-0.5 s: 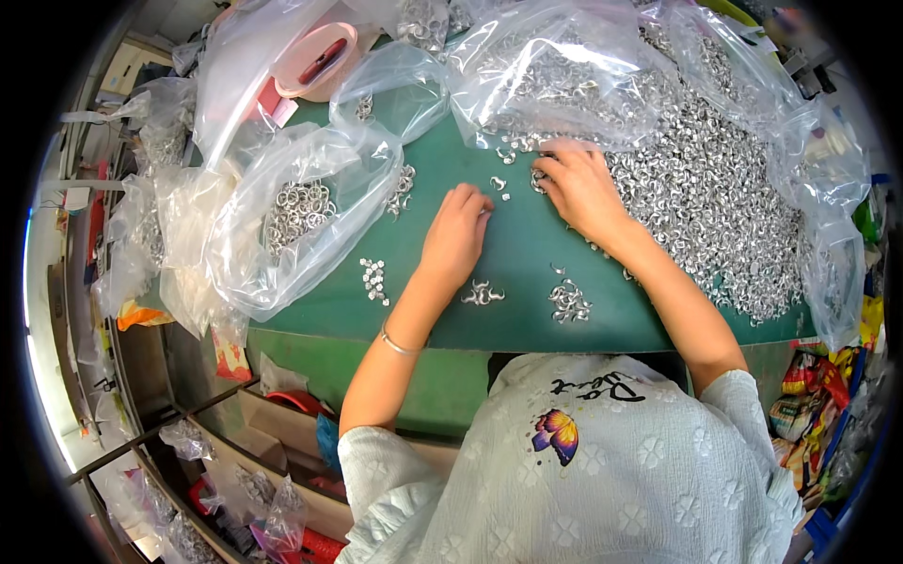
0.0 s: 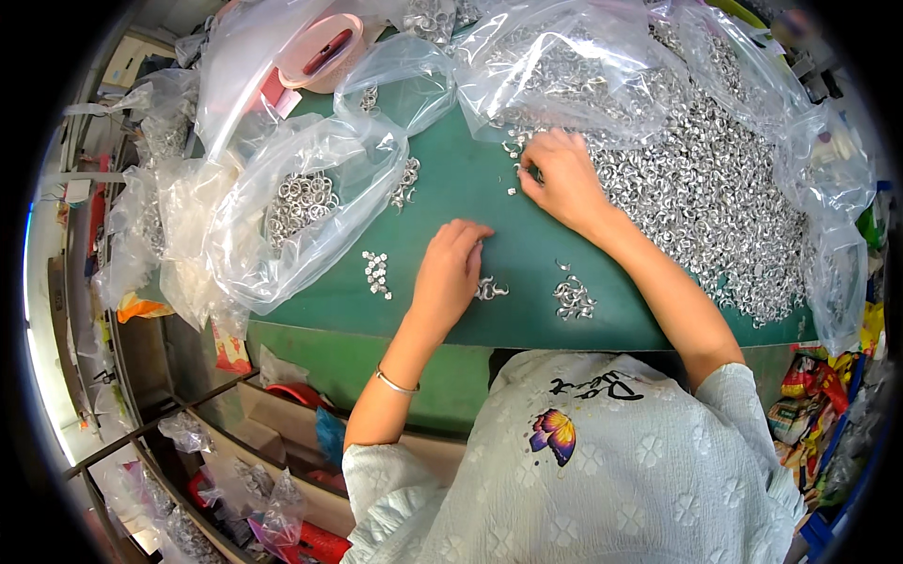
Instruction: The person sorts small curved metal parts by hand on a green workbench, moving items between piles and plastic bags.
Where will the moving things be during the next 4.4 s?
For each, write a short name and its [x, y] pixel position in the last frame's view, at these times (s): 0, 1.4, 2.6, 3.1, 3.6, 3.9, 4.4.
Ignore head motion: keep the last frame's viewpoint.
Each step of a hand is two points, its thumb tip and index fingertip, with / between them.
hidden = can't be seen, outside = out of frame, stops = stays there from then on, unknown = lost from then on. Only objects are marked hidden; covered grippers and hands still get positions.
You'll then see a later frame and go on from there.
small curved silver metal part: [480, 240] [481, 258] stops
small curved silver metal part: hidden hidden [511, 146] [492, 153] [473, 154] [472, 194] [480, 199]
small curved silver metal part: hidden hidden hidden hidden [538, 168] [540, 169] [497, 218]
left hand: [477, 243]/[486, 232] [475, 188]/[472, 188] [524, 158]/[527, 142] [497, 169]/[498, 148] [471, 158]/[471, 143] [470, 197]/[470, 185] [479, 204]/[479, 187]
right hand: [519, 178]/[524, 174] [521, 195]/[528, 184] [584, 169]/[581, 141] [555, 183]/[553, 162] [548, 158]/[549, 152] [536, 170]/[542, 160] [505, 201]/[506, 191]

